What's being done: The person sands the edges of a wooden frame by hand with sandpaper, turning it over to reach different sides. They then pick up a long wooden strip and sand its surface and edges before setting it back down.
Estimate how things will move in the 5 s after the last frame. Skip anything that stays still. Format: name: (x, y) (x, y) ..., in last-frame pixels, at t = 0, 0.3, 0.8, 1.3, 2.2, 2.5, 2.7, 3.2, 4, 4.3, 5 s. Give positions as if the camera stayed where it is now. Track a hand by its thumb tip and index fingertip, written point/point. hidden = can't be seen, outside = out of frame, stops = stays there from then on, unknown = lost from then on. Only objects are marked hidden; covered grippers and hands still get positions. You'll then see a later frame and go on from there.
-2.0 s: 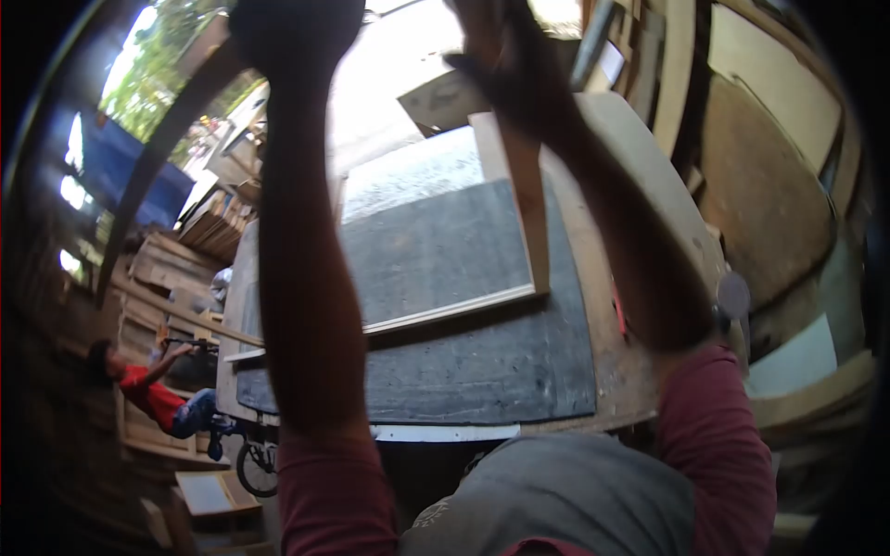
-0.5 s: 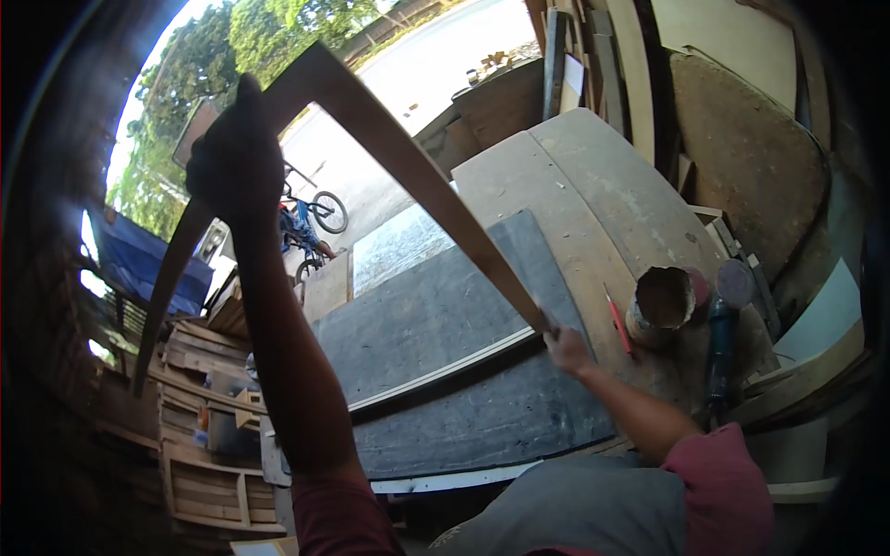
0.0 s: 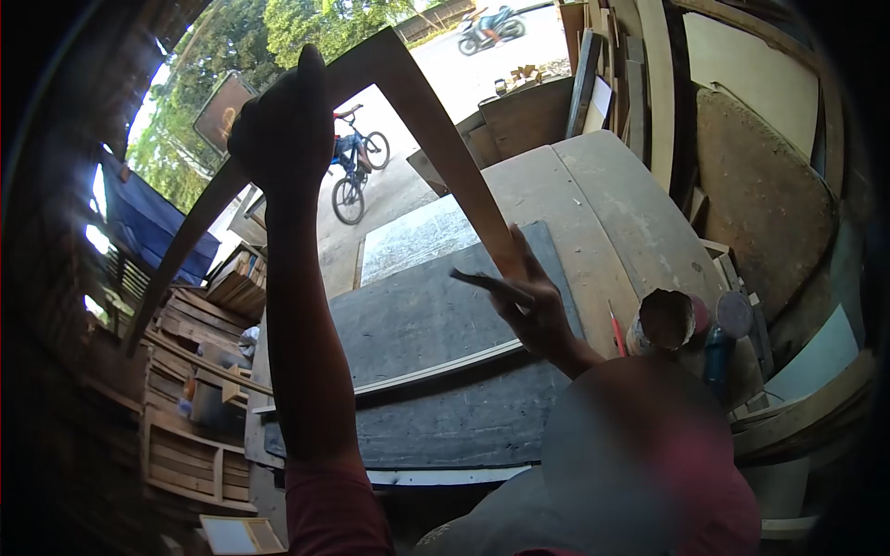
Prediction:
wooden frame: (403, 379) (411, 374) (385, 373) (376, 393) (293, 419) (338, 413) (345, 408) (328, 420) (340, 414) (345, 405) (339, 400)
dark sandpaper sheet: (492, 286) (426, 177) (518, 327) (533, 340) (394, 73) (392, 64) (385, 69) (382, 126) (431, 196) (477, 276) (502, 264)
left hand: (321, 49)/(311, 94) (320, 52)/(309, 92) (315, 53)/(305, 98) (306, 57)/(308, 97) (306, 87)/(287, 88) (486, 225)/(422, 190) (518, 267)/(458, 234) (337, 147)/(335, 128) (464, 206)/(418, 170) (503, 280)/(472, 250) (500, 283)/(516, 272)
right hand: (494, 296)/(481, 278) (434, 198)/(400, 179) (521, 331)/(504, 316) (533, 350)/(534, 325) (435, 65)/(396, 44) (427, 55)/(395, 33) (391, 50)/(390, 22) (361, 96)/(341, 58) (295, 109)/(337, 97) (301, 100)/(334, 93) (298, 107)/(325, 86)

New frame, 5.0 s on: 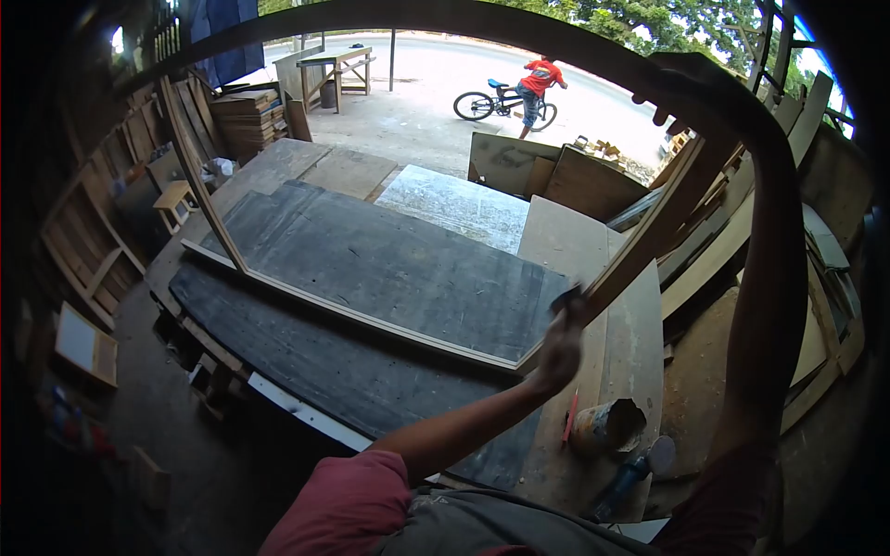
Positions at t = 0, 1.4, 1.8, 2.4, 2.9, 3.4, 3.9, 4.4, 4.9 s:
wooden frame: (369, 321) (328, 313) (308, 325) (327, 334) (335, 326) (344, 330) (346, 331) (356, 327) (355, 323)
dark sandpaper sheet: (566, 300) (667, 159) (674, 155) (625, 242) (667, 186) (689, 159) (641, 225) (685, 153) (648, 213)
left hand: (560, 314)/(565, 313) (681, 217)/(677, 161) (681, 214)/(681, 145) (638, 268)/(637, 215) (670, 198)/(689, 191) (691, 204)/(693, 149) (656, 251)/(655, 197) (688, 207)/(697, 151) (659, 239)/(675, 188)
right hand: (647, 76)/(637, 74) (663, 85)/(645, 60) (644, 66)/(634, 74) (651, 72)/(638, 78) (665, 78)/(656, 53) (653, 87)/(647, 64) (656, 77)/(644, 64) (660, 76)/(651, 58) (646, 76)/(631, 60)

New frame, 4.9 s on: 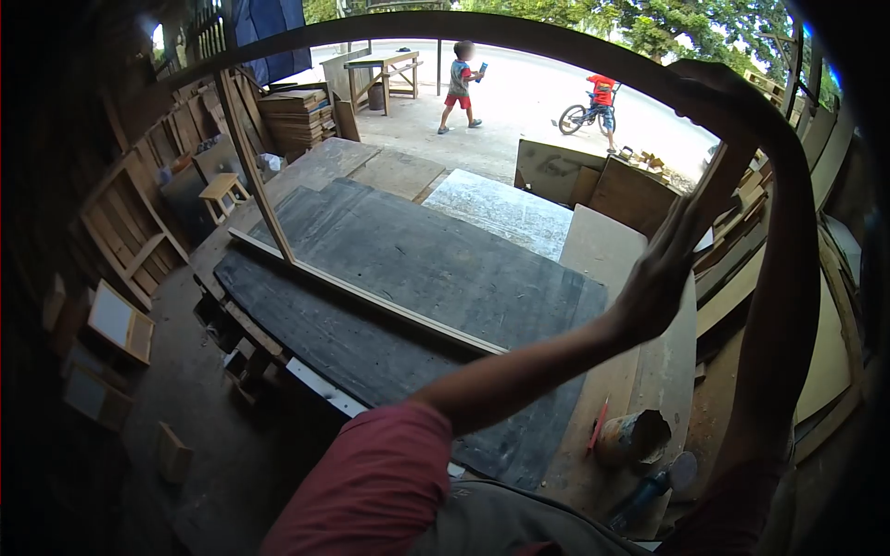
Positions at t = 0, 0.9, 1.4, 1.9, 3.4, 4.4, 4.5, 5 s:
wooden frame: (400, 310) (419, 317) (427, 318) (454, 321) (444, 307) (450, 295) (451, 299) (447, 293)
dark sandpaper sheet: (677, 220) (639, 268) (653, 254) (670, 221) (640, 250) (576, 331) (561, 349) (561, 350)
left hand: (688, 245)/(702, 196) (663, 275)/(675, 234) (674, 260)/(687, 219) (677, 246)/(690, 206) (655, 276)/(661, 241) (586, 320)/(590, 313) (572, 334)/(575, 328) (573, 340)/(576, 329)

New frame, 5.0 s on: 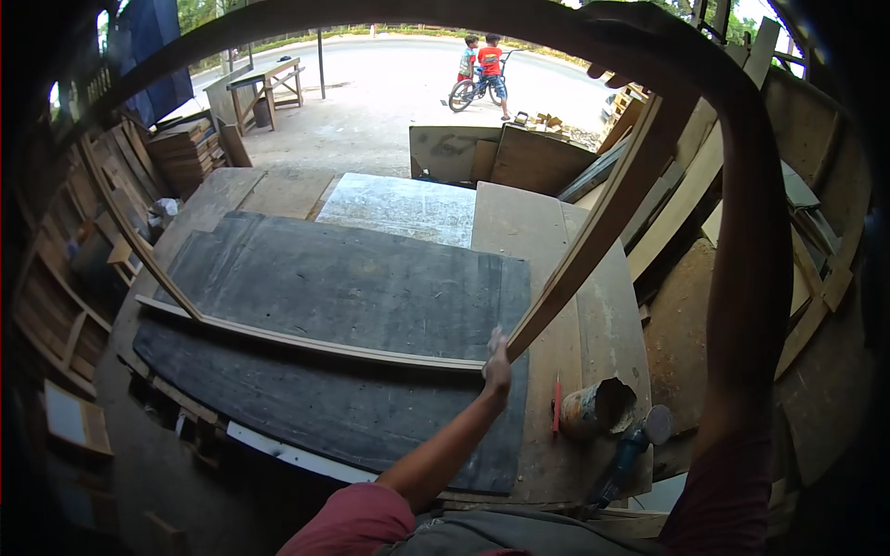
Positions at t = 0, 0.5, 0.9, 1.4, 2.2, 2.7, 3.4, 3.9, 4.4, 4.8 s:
wooden frame: (341, 350) (341, 351) (330, 356) (332, 359) (327, 353) (321, 354) (315, 376) (328, 379) hidden hidden
dark sandpaper sheet: (495, 346) (516, 331) (523, 311) (528, 308) (519, 311) (520, 304) (525, 322) (570, 257) (623, 159) (511, 340)
left hand: (505, 334)/(505, 320) (535, 353)/(523, 317) (548, 338)/(532, 293) (529, 324)/(535, 313) (521, 316)/(524, 311) (526, 311)/(522, 295) (577, 339)/(545, 294) (622, 284)/(612, 229) (651, 207)/(640, 141) (548, 330)/(541, 299)
right hand: (581, 29)/(577, 34) (586, 34)/(582, 24) (583, 31)/(581, 27) (588, 37)/(580, 29) (623, 36)/(605, 17) (635, 40)/(606, 17) (610, 38)/(588, 18) (606, 33)/(576, 13) unknown

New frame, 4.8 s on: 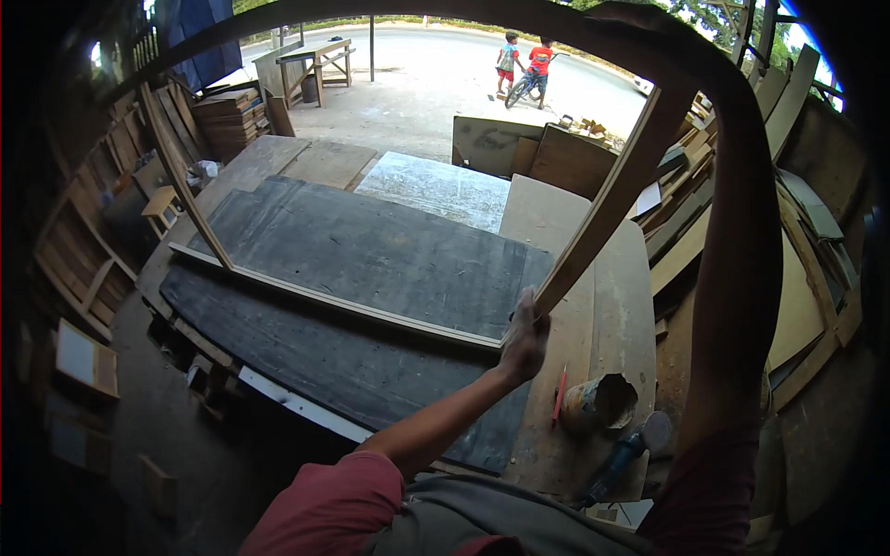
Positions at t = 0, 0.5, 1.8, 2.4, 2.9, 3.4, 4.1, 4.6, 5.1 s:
wooden frame: hidden hidden (348, 306) (299, 310) (265, 299) (152, 252) (142, 235) (145, 244) (170, 245)
dark sandpaper sheet: (520, 311) (514, 320) (513, 342) (382, 319) (242, 276) (143, 161) (93, 118) (181, 89) (124, 127)
left hand: (556, 306)/(553, 276) (532, 318)/(535, 297) (529, 344)/(514, 314) (401, 334)/(392, 306) (252, 279)/(246, 265) (153, 157)/(147, 147) (87, 118)/(99, 102) (117, 87)/(124, 76) (165, 215)/(167, 193)

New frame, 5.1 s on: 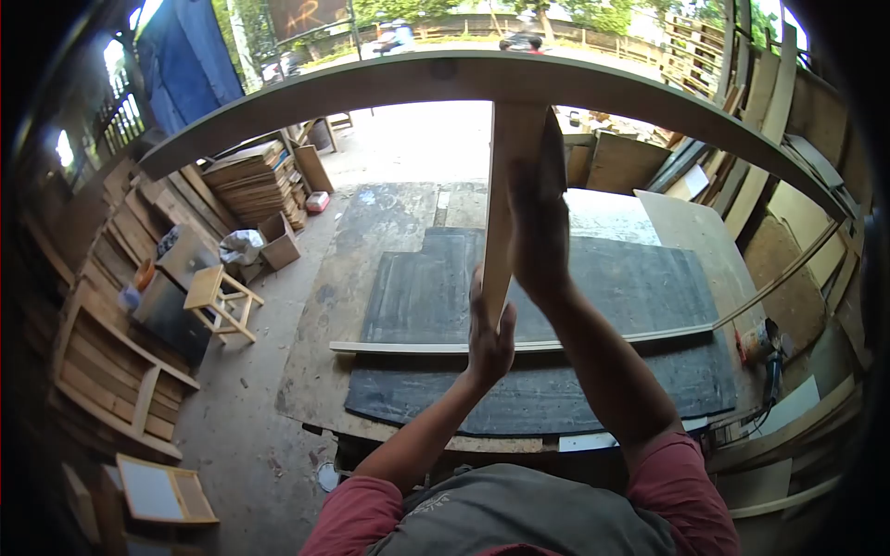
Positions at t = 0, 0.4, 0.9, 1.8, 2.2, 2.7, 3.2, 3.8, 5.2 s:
wooden frame: (619, 339) (617, 336) (651, 321) (652, 310) (672, 316) (669, 309) (673, 308) (684, 305) (689, 297)
dark sandpaper sheet: (551, 153) (525, 264) (512, 225) (511, 216) (523, 253) (509, 166) (525, 126) (526, 216) hidden
left hand: (510, 307)/(482, 274) (496, 117)/(467, 42) (436, 61)/(439, 39) (502, 11)/(441, 42) (551, 36)/(480, 35) (527, 25)/outside (540, 21)/(448, 21) (564, 34)/(476, 46) (588, 49)/(533, 75)
right hand: (517, 169)/(534, 126) (500, 268)/(525, 218) (482, 253)/(515, 204) (489, 249)/(514, 209) (493, 273)/(522, 233) (490, 244)/(518, 198) (499, 207)/(525, 146) (495, 246)/(522, 196) (498, 187)/(532, 125)

